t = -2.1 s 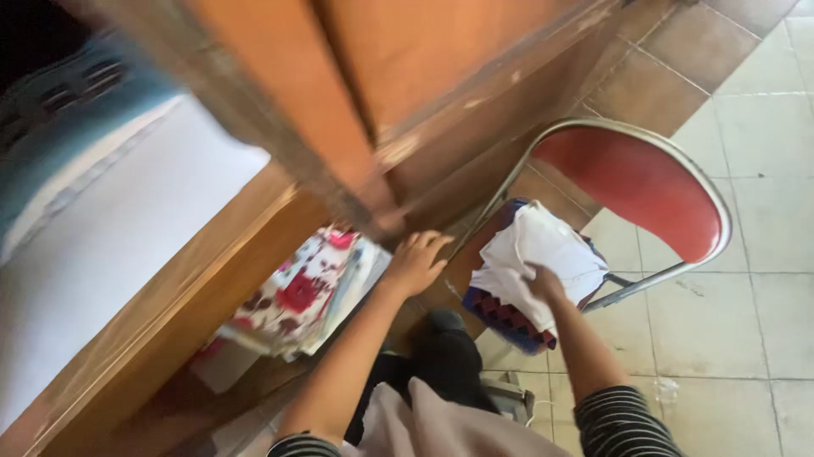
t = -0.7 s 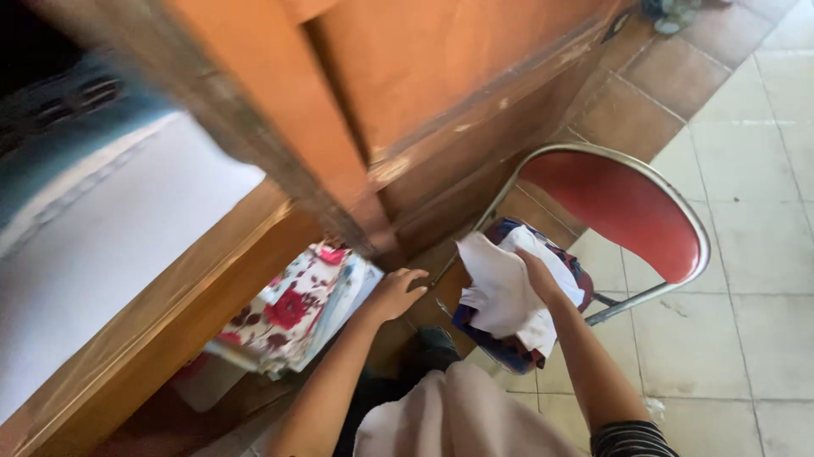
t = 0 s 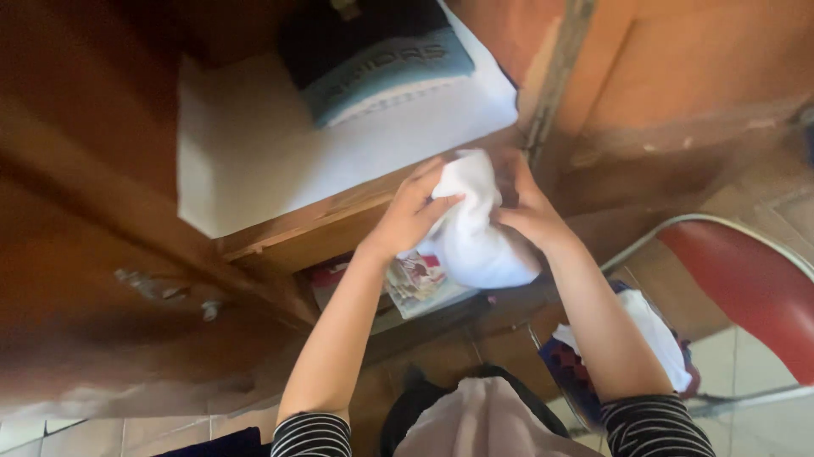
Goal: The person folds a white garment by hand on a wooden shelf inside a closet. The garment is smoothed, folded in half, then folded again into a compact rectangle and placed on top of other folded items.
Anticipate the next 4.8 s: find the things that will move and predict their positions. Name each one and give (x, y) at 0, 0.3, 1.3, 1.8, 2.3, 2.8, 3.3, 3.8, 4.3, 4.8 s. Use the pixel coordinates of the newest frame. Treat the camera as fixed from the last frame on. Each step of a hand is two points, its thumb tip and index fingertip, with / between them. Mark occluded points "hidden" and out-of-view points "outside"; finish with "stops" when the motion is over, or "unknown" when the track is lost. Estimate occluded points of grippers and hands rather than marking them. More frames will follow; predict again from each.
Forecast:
white long-sleeved garment: (477, 226) (452, 203) (442, 163) (440, 180) (421, 187) (425, 196) stops
left hand: (466, 199)/(467, 179) (446, 151)/(437, 121) (401, 225)/(397, 197) (424, 186)/(419, 165) (375, 194)/(366, 165) (411, 172)/(401, 158) (375, 146)/(375, 141) (380, 150)/(380, 135) (375, 139)/(376, 132) (423, 170)/(433, 164)
right hand: (477, 214)/(489, 157) (469, 202)/(467, 169) (529, 216)/(520, 191) (503, 168)/(509, 151) (521, 191)/(533, 191) (493, 165)/(489, 148) (523, 124)/(528, 112) (527, 127)/(529, 119) (521, 107)/(529, 115) (500, 167)/(498, 157)

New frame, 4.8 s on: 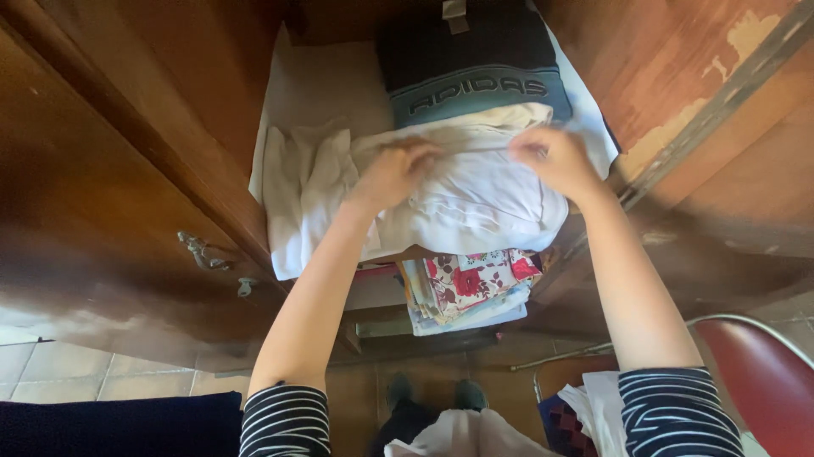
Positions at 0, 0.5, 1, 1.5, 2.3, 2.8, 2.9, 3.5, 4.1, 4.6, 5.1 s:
white long-sleeved garment: (426, 188) (425, 185) (425, 186) (425, 186) (428, 174) (428, 150) stops
left hand: (432, 160)/(442, 153) (422, 169)/(408, 167) (409, 151)/(405, 157) (416, 148)/(391, 152) (361, 116)/(357, 107) (401, 134)/(392, 115) (415, 160)/(398, 140) (423, 204)/(420, 184) (423, 192)/(418, 188) (455, 188)/(456, 185) (449, 181)/(452, 175)
right hand: (513, 158)/(511, 147) (526, 155)/(532, 144) (529, 137)/(537, 133) (529, 138)/(536, 136) (539, 129)/(563, 123) (551, 128)/(565, 90) (543, 140)/(560, 123) (559, 158)/(571, 142) (569, 174)/(574, 154) (597, 178)/(569, 179) (530, 197)/(537, 192)

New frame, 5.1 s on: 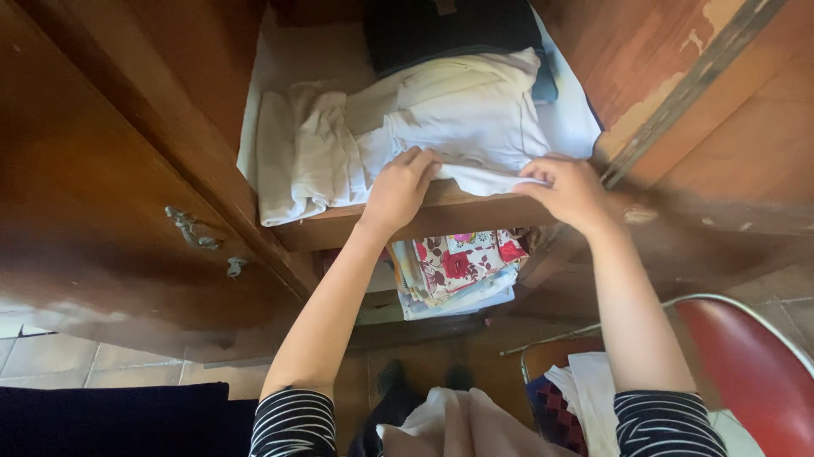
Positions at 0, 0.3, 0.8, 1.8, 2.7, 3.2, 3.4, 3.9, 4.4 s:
white long-sleeved garment: (415, 132) (412, 131) (410, 137) (420, 151) (444, 160) (447, 163) (445, 164) (454, 161) (439, 164)
left hand: (436, 169)/(439, 163) (435, 192)/(428, 191) (406, 198)/(405, 195) (425, 166)/(413, 125) (403, 170)/(361, 141) (334, 145)/(313, 129) (312, 148)/(300, 128) (353, 129)/(345, 113) (325, 122)/(328, 94)
right hand: (515, 184)/(523, 180) (555, 177)/(539, 171) (528, 184)/(522, 176) (539, 136)/(560, 93) (495, 150)/(492, 128) (445, 155)/(438, 136) (457, 139)/(450, 131) (496, 109)/(495, 101) (468, 103)/(472, 102)

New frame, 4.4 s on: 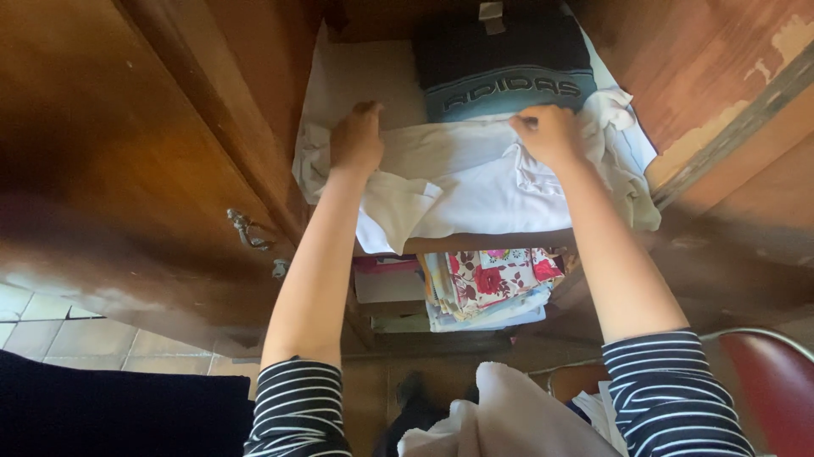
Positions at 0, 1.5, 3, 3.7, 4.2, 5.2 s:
white long-sleeved garment: (481, 180) (476, 182) (491, 176) (498, 173) (523, 171) (499, 176)
left hand: (372, 134)/(378, 107) (385, 135)/(382, 132) (535, 193)/(534, 172) (582, 175)/(596, 128) (541, 179)/(538, 140) (377, 133)/(375, 145)
right hand: (515, 122)/(518, 122) (507, 126)/(508, 121) (599, 165)/(629, 166) (621, 136)/(634, 97) (595, 141)/(607, 100) (512, 153)/(507, 135)

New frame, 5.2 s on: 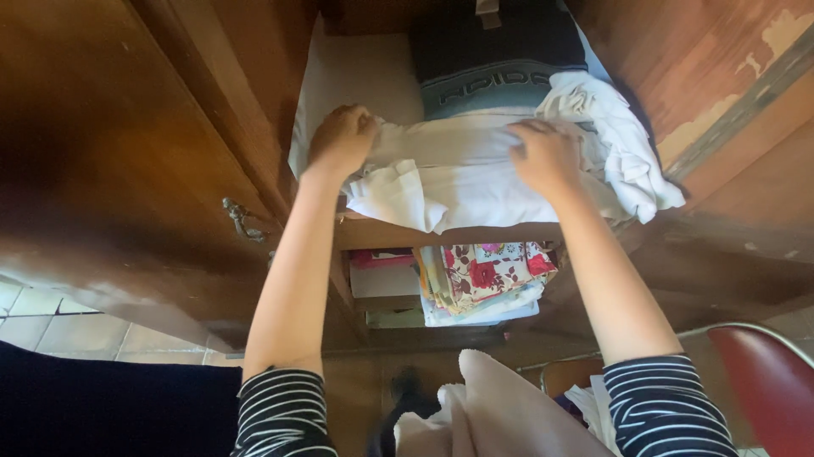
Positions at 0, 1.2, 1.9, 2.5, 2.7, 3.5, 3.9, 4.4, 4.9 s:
left hand: (375, 123)/(373, 135) (399, 158)/(370, 132) (376, 195)/(342, 221) (361, 197)/(351, 191) (352, 183)/(351, 177) (422, 185)/(414, 162) (417, 156)/(420, 162) (407, 166)/(382, 138) (394, 150)/(385, 134)
right hand: (510, 146)/(506, 128) (468, 156)/(466, 132) (483, 173)/(478, 160) (490, 174)/(489, 165) (490, 171)/(490, 164) (481, 168)/(475, 148) (491, 150)/(486, 132) (486, 171)/(485, 147) (476, 156)/(476, 137)

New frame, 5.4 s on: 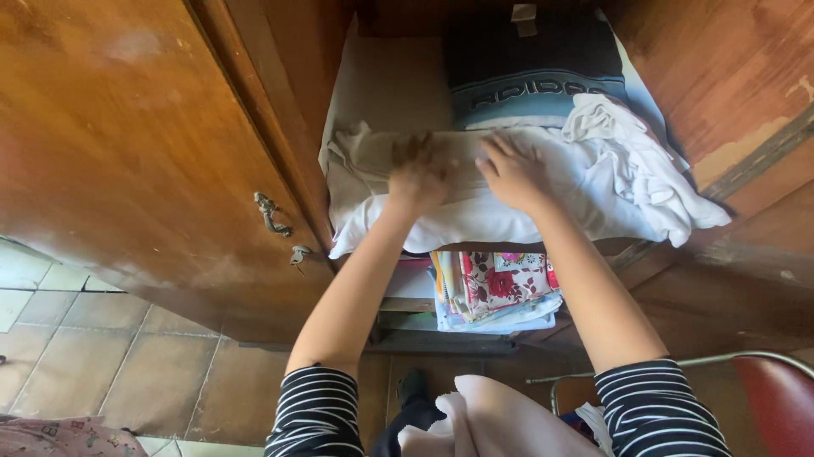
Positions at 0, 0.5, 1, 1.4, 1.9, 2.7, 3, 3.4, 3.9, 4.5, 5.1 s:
white long-sleeved garment: (519, 182) (529, 183) (527, 182) (534, 180) stops
left hand: (453, 164)/(441, 151) (499, 171)/(491, 145) (374, 151)/(346, 125) (359, 173)/(359, 155) (409, 197)/(412, 164) (378, 200)/(376, 193) (401, 205)/(382, 185) (383, 188)/(383, 182) (384, 166)/(375, 159) (407, 237)/(391, 219) (370, 221)/(384, 206)
right hand: (479, 160)/(479, 141) (525, 162)/(523, 144) (524, 161)/(521, 142) (496, 158)/(500, 139) (494, 157)/(500, 137) (499, 156)/(505, 136) (493, 165)/(495, 156) (484, 187)/(486, 179) (485, 171)/(486, 166) (496, 188)/(495, 178) (507, 180)/(502, 178)

